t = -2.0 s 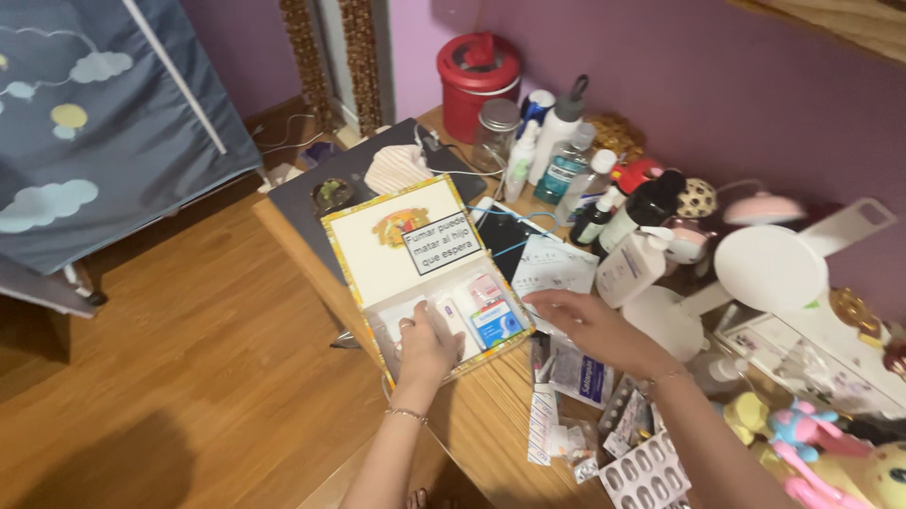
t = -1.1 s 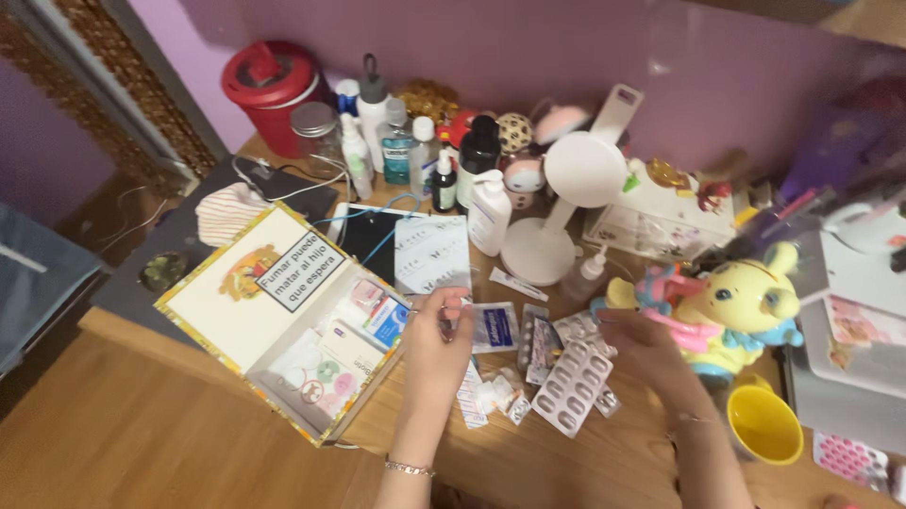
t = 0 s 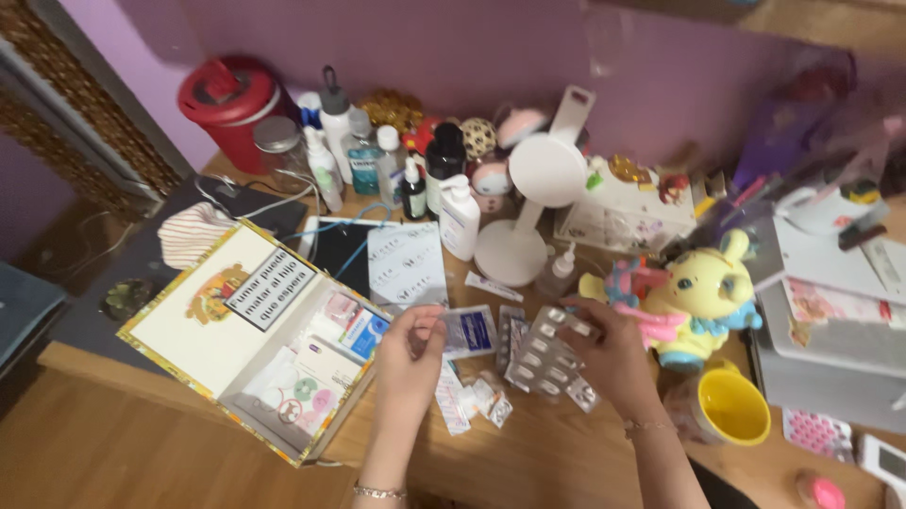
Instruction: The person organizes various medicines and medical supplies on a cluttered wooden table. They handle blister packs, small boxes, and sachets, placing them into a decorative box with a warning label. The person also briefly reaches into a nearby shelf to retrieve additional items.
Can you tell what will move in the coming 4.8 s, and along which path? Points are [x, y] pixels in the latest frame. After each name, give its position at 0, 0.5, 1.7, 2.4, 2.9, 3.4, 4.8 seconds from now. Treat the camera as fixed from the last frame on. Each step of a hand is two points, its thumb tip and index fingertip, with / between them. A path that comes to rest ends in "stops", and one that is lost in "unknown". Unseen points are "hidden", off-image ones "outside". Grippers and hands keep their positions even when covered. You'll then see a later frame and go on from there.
large silver ten-capsule blister pack: [551, 352] [343, 206] hidden hidden hidden hidden hidden
left hand: [442, 325]/[442, 314] [306, 240]/[299, 206] unknown
right hand: [563, 335]/[568, 304] [417, 170]/[400, 154] unknown

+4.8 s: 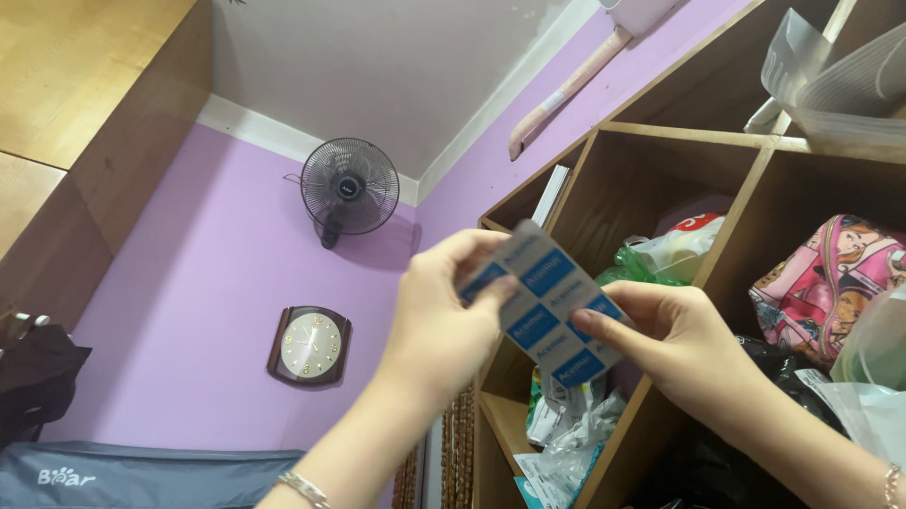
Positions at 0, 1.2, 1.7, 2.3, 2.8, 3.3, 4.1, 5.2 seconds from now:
large silver ten-capsule blister pack: [545, 305] [531, 282] [543, 285] [506, 317] [544, 385] outside outside outside
left hand: [516, 285]/[522, 252] [470, 266]/[466, 292] [486, 298]/[469, 319] [487, 315]/[448, 257] [540, 386]/[530, 362] outside outside unknown
right hand: [585, 321]/[565, 316] [578, 335]/[602, 261] [590, 300]/[574, 279] [604, 361]/[538, 341] [561, 390]/[572, 304] outside outside outside

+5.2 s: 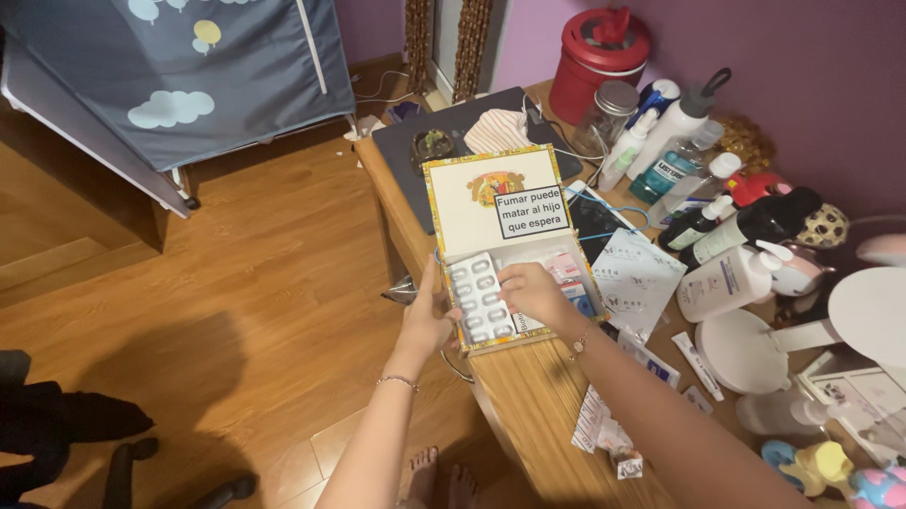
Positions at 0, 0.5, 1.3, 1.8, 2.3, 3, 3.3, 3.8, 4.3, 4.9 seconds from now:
small silver blister pack with wide oval pockets: hidden hidden hidden hidden [733, 484] [733, 484] [734, 489] [767, 491] [725, 336] [475, 240]
left hand: [459, 314]/[429, 254] [457, 315]/[435, 261] [491, 313]/[510, 264] [638, 366]/[666, 352] [677, 425]/[708, 411] outside/[753, 477] outside/[748, 474] outside/[783, 467] [715, 374]/[708, 335] [491, 296]/[457, 224]
right hand: [501, 295]/[496, 283] [496, 312]/[494, 288] [602, 305]/[594, 294] [749, 469]/[740, 454] outside outside outside outside [776, 451]/[804, 390] [522, 291]/[522, 239]

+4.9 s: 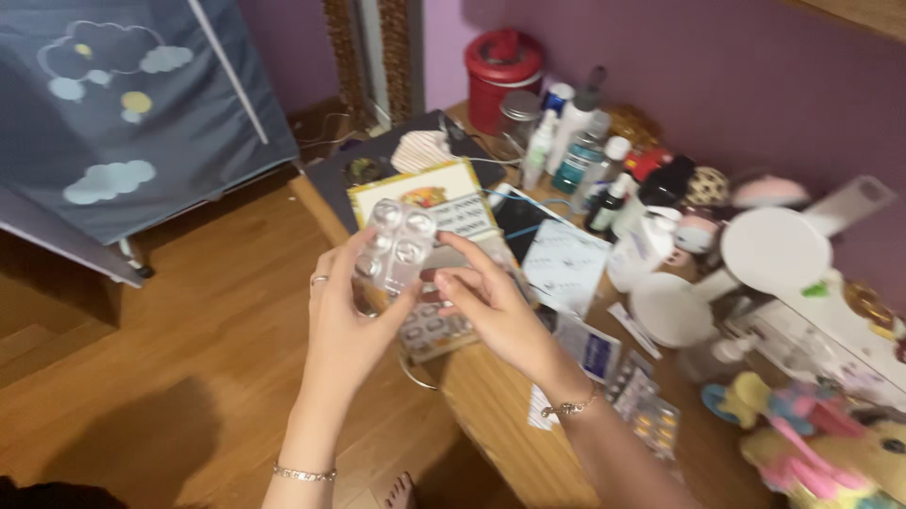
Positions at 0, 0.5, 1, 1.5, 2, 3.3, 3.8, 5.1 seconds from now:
small silver blister pack with wide oval pockets: [396, 245] [384, 254] [418, 262] [452, 239] [465, 264] [458, 265] [456, 262] [465, 273]
left hand: [415, 289]/[374, 232] [354, 286]/[302, 219] [366, 263]/[348, 225] [413, 264]/[406, 248] [432, 262]/[433, 264] [422, 257]/[424, 254] [418, 259]/[421, 256] [395, 284]/[400, 267]
right hand: [445, 281]/[441, 238] [399, 272]/[395, 251] [438, 266]/[431, 250] [461, 257]/[466, 245] [470, 248]/[466, 238] [478, 240]/[466, 239] [475, 240]/[464, 236] [484, 267]/[484, 252]

